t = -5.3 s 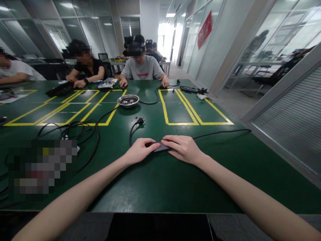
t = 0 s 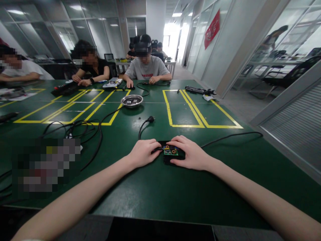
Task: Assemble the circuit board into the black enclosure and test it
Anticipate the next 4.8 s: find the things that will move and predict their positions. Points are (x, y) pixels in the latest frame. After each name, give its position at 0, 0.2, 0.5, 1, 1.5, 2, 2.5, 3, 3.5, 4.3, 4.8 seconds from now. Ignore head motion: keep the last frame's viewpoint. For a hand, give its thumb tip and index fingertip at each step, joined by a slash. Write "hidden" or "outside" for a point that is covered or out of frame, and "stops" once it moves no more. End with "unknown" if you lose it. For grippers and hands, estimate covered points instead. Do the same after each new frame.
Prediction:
green circuit board with power cord: (171, 151) (169, 149) (168, 147) (166, 146) (166, 145) (165, 145) (164, 143) (163, 143) (163, 142) (163, 151) (164, 152)
black enclosure base: (170, 160) (171, 161) (173, 161) (170, 159) (169, 156) (167, 156) (165, 154) stops
black enclosure cover: (165, 143) (165, 141) (165, 140) (161, 136) stops
left hand: (159, 150)/(160, 149) (157, 149)/(159, 148) (155, 148)/(158, 146) (153, 146)/(157, 143) (157, 148)/(161, 139) (157, 149)/(160, 142) (155, 146)/(157, 141) (156, 146)/(157, 140) (152, 140)/(152, 140) (152, 139)/(144, 148) (153, 142)/(146, 150)
right hand: (170, 161)/(165, 147) (173, 156)/(171, 144) (174, 156)/(177, 148) (170, 152)/(169, 145) (170, 146)/(171, 144) (172, 149)/(170, 142) (173, 146)/(171, 141) (173, 143)/(170, 142) (173, 142)/(171, 141) (180, 144)/(188, 151) (178, 147)/(188, 153)

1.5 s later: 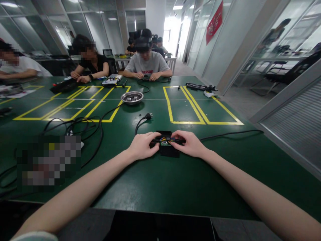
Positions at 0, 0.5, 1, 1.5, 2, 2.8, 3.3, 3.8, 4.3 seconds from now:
green circuit board with power cord: (166, 141) (165, 142) (164, 139) (164, 140) (163, 139) (164, 147) stops
left hand: (157, 144)/(161, 136) (158, 146)/(161, 139) (155, 143)/(158, 137) (157, 143)/(158, 137) (152, 137)/(152, 137) (153, 136)/(145, 145) (154, 138)/(146, 147) (155, 140)/(147, 148) (156, 141)/(149, 148)
right hand: (171, 143)/(171, 141) (172, 146)/(170, 138) (174, 142)/(171, 138) (174, 140)/(170, 139) (174, 139)/(172, 137) (180, 140)/(188, 148) (179, 143)/(188, 149) (175, 143)/(181, 149) (170, 140)/(176, 147)

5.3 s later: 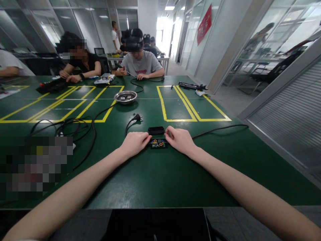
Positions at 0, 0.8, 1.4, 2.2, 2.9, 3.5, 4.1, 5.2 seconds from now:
black enclosure cover: (156, 131) (157, 133) (158, 134) (156, 138) (158, 141) (159, 143) (160, 144) (157, 140)
left hand: (150, 137)/(144, 143) (156, 149)/(152, 138) (154, 149)/(152, 128) (154, 149)/(151, 136) (156, 146)/(151, 142) (158, 148)/(157, 141) (159, 148)/(158, 139) (157, 147)/(153, 140)
right hand: (166, 135)/(166, 136) (165, 136)/(162, 137) (165, 137)/(161, 130) (164, 140)/(161, 138) (166, 148)/(157, 140) (159, 149)/(158, 141) (160, 149)/(159, 143) (160, 147)/(158, 139)

